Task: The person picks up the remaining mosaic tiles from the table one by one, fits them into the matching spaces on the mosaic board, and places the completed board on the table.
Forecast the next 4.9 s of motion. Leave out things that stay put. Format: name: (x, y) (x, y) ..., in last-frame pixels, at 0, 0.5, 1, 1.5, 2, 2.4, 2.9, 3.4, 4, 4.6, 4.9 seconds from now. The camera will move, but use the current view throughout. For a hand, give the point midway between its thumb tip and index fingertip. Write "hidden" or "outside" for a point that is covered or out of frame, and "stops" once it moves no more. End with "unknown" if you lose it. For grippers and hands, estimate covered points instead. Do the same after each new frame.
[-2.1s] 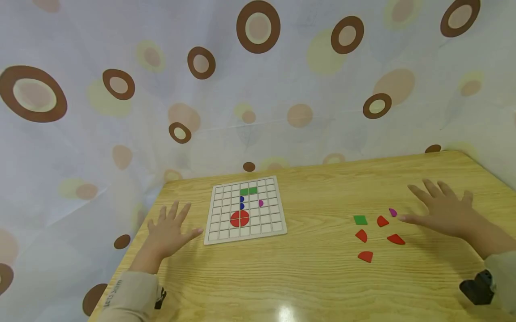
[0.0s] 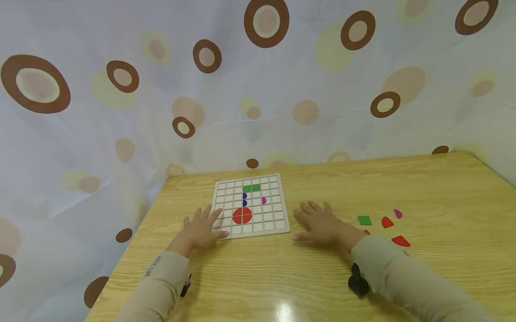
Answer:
white grid mosaic board: (248, 206) (248, 206) (248, 206) (248, 205) (248, 206) (250, 207) (257, 209) (264, 211) (272, 212) (280, 215) (284, 217)
right hand: (297, 220) (282, 223) (280, 221) stops

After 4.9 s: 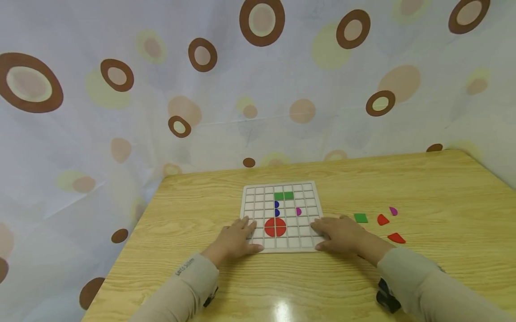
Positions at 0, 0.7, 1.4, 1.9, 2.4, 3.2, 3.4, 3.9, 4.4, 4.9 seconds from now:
right hand: (317, 233) (325, 237) (327, 237) (333, 236) (341, 232) (367, 227) (374, 229) (388, 231) (393, 233) (393, 236)

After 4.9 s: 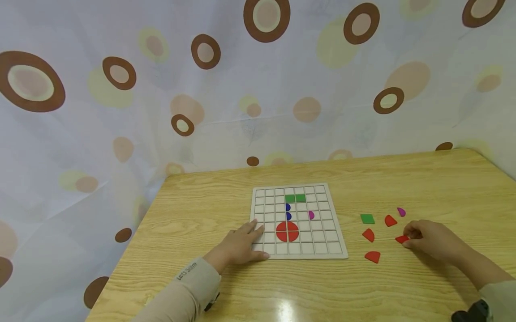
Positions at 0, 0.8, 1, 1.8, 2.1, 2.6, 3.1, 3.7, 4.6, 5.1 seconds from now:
red quarter-circle tile: (402, 239) (404, 237) (400, 237) (380, 228) (371, 230) (356, 232) (343, 234) (327, 232) (318, 234) (317, 234)
right hand: (402, 238) (402, 236) (398, 235) (379, 226) (371, 226) (357, 226) (344, 229) (329, 227) (320, 229) (318, 229)

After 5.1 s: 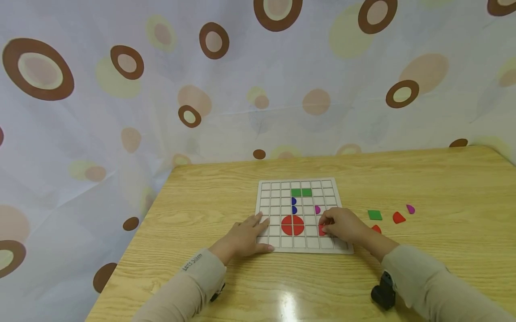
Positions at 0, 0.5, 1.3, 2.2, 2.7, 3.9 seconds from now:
right hand: (324, 225) (323, 226) (323, 225) (340, 225) (355, 230) (379, 251)

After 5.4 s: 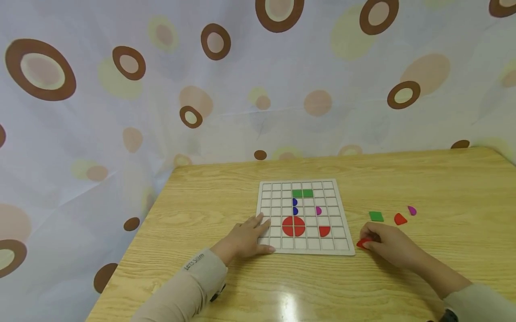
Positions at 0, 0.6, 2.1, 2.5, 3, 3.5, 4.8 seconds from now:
red quarter-circle tile: (364, 243) (351, 236) (322, 230) (318, 229) (315, 229) stops
right hand: (363, 239) (349, 233) (323, 224) (320, 223) (316, 223) stops

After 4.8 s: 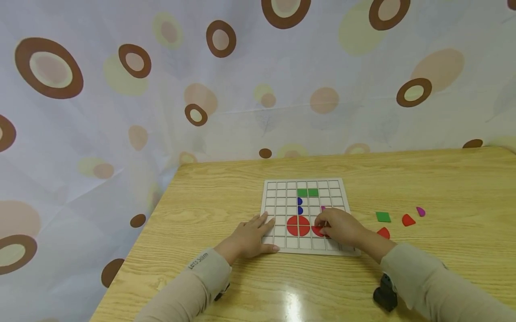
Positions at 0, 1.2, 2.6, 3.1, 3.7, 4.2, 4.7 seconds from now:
right hand: (321, 226) (342, 225) (381, 228) (384, 231) (383, 232) (381, 231) (376, 228)

